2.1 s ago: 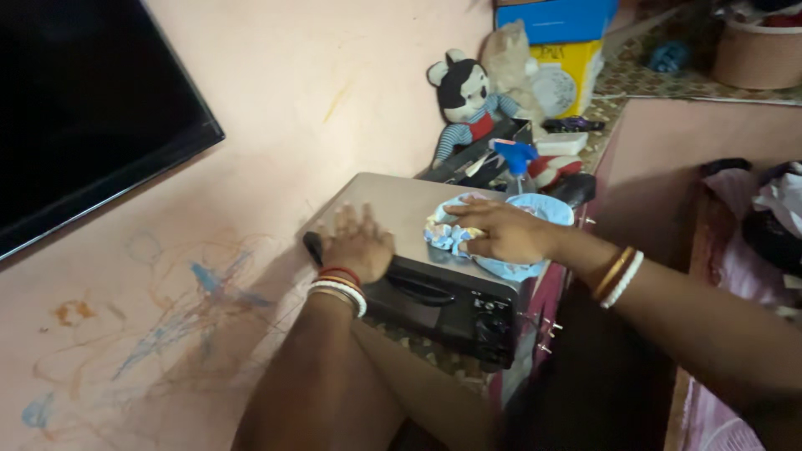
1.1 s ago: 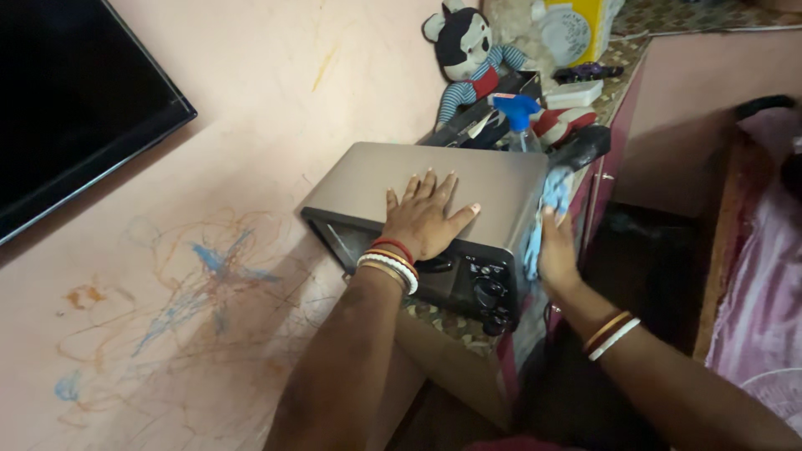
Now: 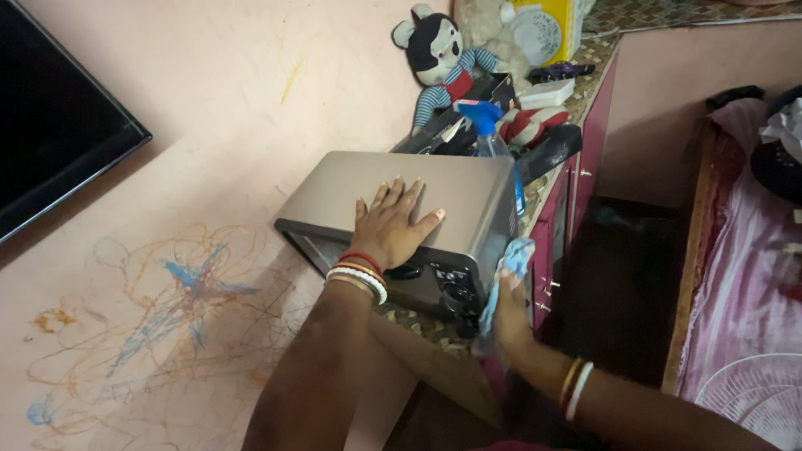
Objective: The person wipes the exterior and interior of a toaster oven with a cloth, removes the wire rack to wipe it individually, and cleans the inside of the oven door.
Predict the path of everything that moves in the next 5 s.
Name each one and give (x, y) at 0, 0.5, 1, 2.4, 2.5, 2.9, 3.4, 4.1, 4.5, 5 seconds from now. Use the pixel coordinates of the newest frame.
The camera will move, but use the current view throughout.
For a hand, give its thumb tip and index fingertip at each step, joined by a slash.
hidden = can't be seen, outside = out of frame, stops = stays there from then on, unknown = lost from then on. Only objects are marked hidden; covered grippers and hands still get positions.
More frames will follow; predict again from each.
light blue patterned cloth: (508, 278) (499, 183) (508, 256) (505, 316) (499, 317) (381, 351) (366, 277) (415, 356) (356, 264) (293, 232)
left hand: (441, 217)/(417, 179) (444, 220)/(420, 182) (441, 218)/(416, 182) (423, 227)/(406, 197) (420, 232)/(402, 205) (290, 302)/(308, 277) (311, 353)/(321, 333) (339, 343)/(346, 326) (318, 333)/(324, 315) (283, 370)/(291, 361)
right hand: (507, 282)/(510, 275) (498, 185)/(514, 157) (505, 265)/(513, 250) (503, 368)/(464, 342) (500, 374)/(462, 348) (408, 372)/(369, 373) (365, 321)/(330, 292) (416, 356)/(415, 316) (381, 306)/(328, 279) (305, 274)/(288, 265)

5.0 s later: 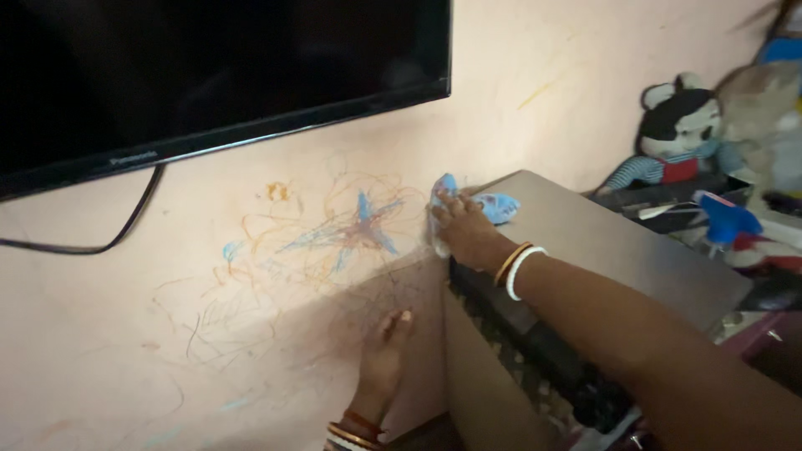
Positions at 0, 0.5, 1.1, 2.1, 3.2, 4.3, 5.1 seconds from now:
light blue patterned cloth: (466, 209) (444, 240) (505, 256) (434, 320) (507, 328) (481, 304) (535, 374)
left hand: (405, 316)/(409, 312) (390, 315)/(394, 307) (470, 277)/(435, 226) (422, 292)/(418, 292) (540, 324)/(526, 296) (496, 304)/(481, 276) (541, 349)/(521, 337)
right hand: (455, 249)/(444, 233) (446, 287)/(446, 281) (501, 241)/(485, 236) (531, 247)/(541, 216) (532, 250)/(546, 220) (529, 252)/(542, 222) (545, 228)/(552, 232)

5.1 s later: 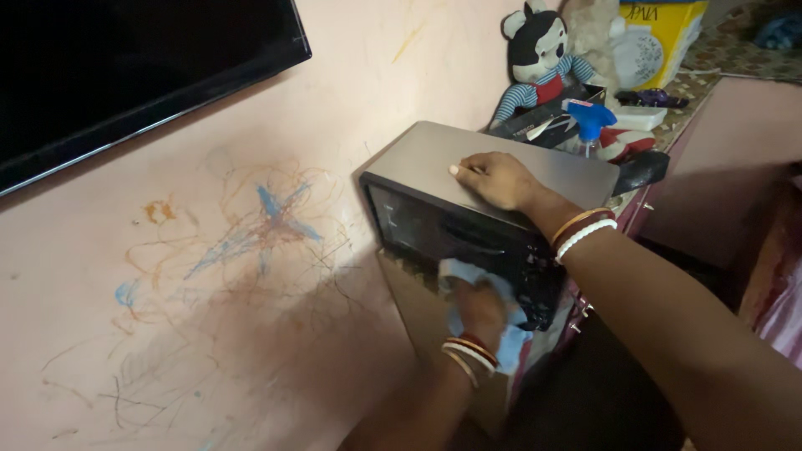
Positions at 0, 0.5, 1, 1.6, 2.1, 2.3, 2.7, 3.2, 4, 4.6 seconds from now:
light blue patterned cloth: (486, 307) (516, 310) (522, 358) (539, 347) (503, 325) (506, 330) (512, 330) (522, 339) (507, 329) (507, 346)
left hand: (485, 283)/(466, 279) (540, 327)/(535, 320) (516, 361)/(524, 346) (523, 315)/(509, 302) (523, 257)/(506, 253) (526, 264)/(508, 262) (517, 259)/(500, 261) (526, 259)/(509, 258) (493, 287)/(493, 286) (468, 285)/(469, 286)
right hand: (454, 171)/(462, 174) (482, 158)/(486, 174) (573, 345)/(565, 334) (559, 315)/(559, 311) (551, 293)/(552, 305) (547, 295)/(550, 308) (552, 294)/(555, 307) (553, 291)/(547, 298) (558, 323)/(542, 321) (556, 325)/(545, 329)

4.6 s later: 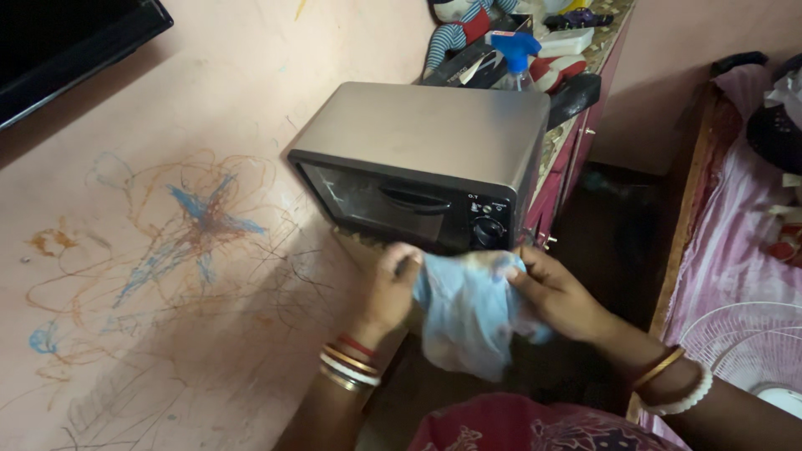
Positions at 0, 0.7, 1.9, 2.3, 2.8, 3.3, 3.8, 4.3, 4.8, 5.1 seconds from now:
light blue patterned cloth: (471, 307) (482, 305) (469, 285) (467, 288) (467, 270) (454, 290) (478, 274) (483, 277) (482, 298) (482, 306)
left hand: (421, 254)/(423, 254) (460, 242)/(455, 250) (482, 233)/(461, 233) (463, 232)/(446, 242) (469, 213)/(450, 216) (446, 234)/(432, 243) (471, 220)/(461, 224) (458, 247)/(451, 247) (466, 260)/(459, 270) (469, 262)/(456, 265)
right hand: (515, 275)/(506, 281) (524, 250)/(519, 255) (506, 268)/(509, 276) (515, 275)/(518, 285) (505, 249)/(511, 261) (503, 267)/(506, 279) (528, 259)/(534, 266) (524, 228)/(540, 227) (508, 267)/(518, 266) (508, 282)/(511, 286)

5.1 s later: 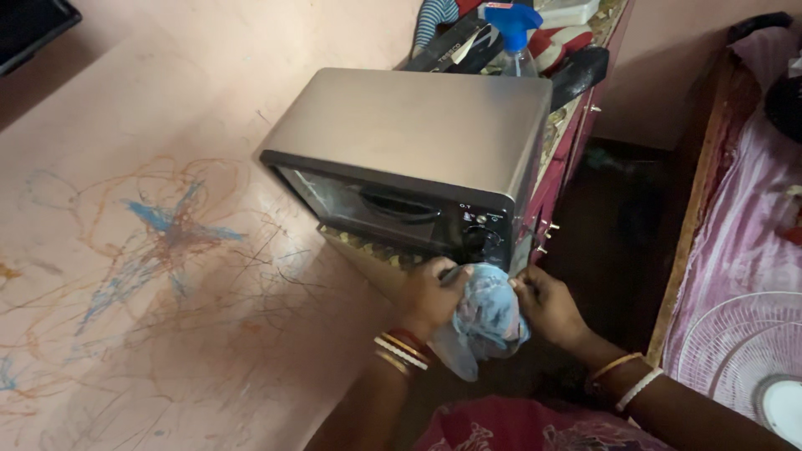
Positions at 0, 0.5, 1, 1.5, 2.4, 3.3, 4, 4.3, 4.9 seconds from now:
light blue patterned cloth: (484, 313) (464, 310) (477, 314) (473, 319) (482, 317) (461, 315) (481, 339) (517, 337) (548, 237)
left hand: (469, 268)/(455, 271) (436, 266)/(429, 275) (468, 271)/(457, 276) (448, 288)/(437, 285) (470, 289)/(469, 290) (491, 270)/(491, 265) (469, 297)/(469, 293) (504, 297)/(505, 286) (529, 217)/(510, 121)
right hand: (512, 285)/(515, 288) (510, 289)/(512, 297) (514, 279)/(525, 281) (523, 288)/(528, 301) (494, 293)/(490, 266) (492, 320)/(484, 300) (495, 312)/(499, 287) (513, 313)/(511, 291) (543, 225)/(540, 197)

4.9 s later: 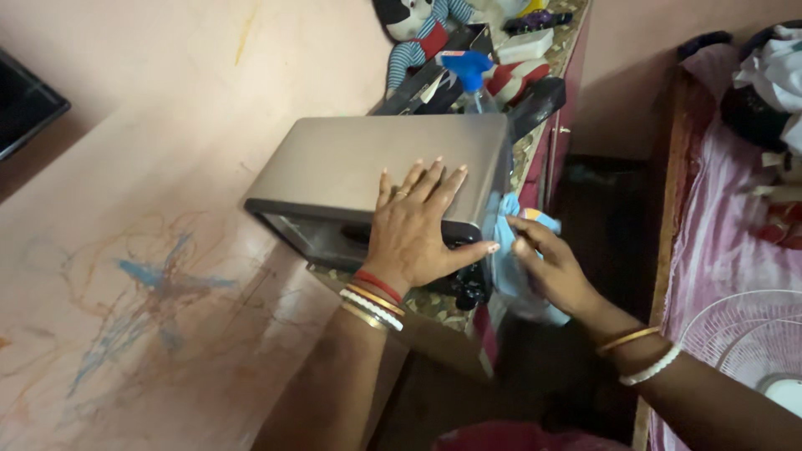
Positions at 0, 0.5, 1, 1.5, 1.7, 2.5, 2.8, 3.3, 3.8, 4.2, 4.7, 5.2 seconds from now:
light blue patterned cloth: (520, 261) (515, 272) (514, 288) (515, 288) (515, 307) (532, 260) (533, 258) (528, 254) (530, 264) (521, 261) (528, 261) (526, 267)
left hand: (492, 246)/(462, 160) (491, 245)/(463, 165) (490, 243)/(463, 164) (486, 241)/(461, 163) (485, 239)/(461, 162) (479, 239)/(457, 162) stops
right hand: (514, 249)/(508, 223) (503, 222)/(502, 219) (507, 222)/(512, 215) (506, 224)/(506, 224) (499, 232)/(500, 234) (510, 170)/(511, 169) (507, 179)/(508, 178) (513, 174)/(512, 172) (508, 180)/(509, 181) (513, 177)/(510, 174) (504, 189)/(506, 188) (509, 188)/(508, 186)

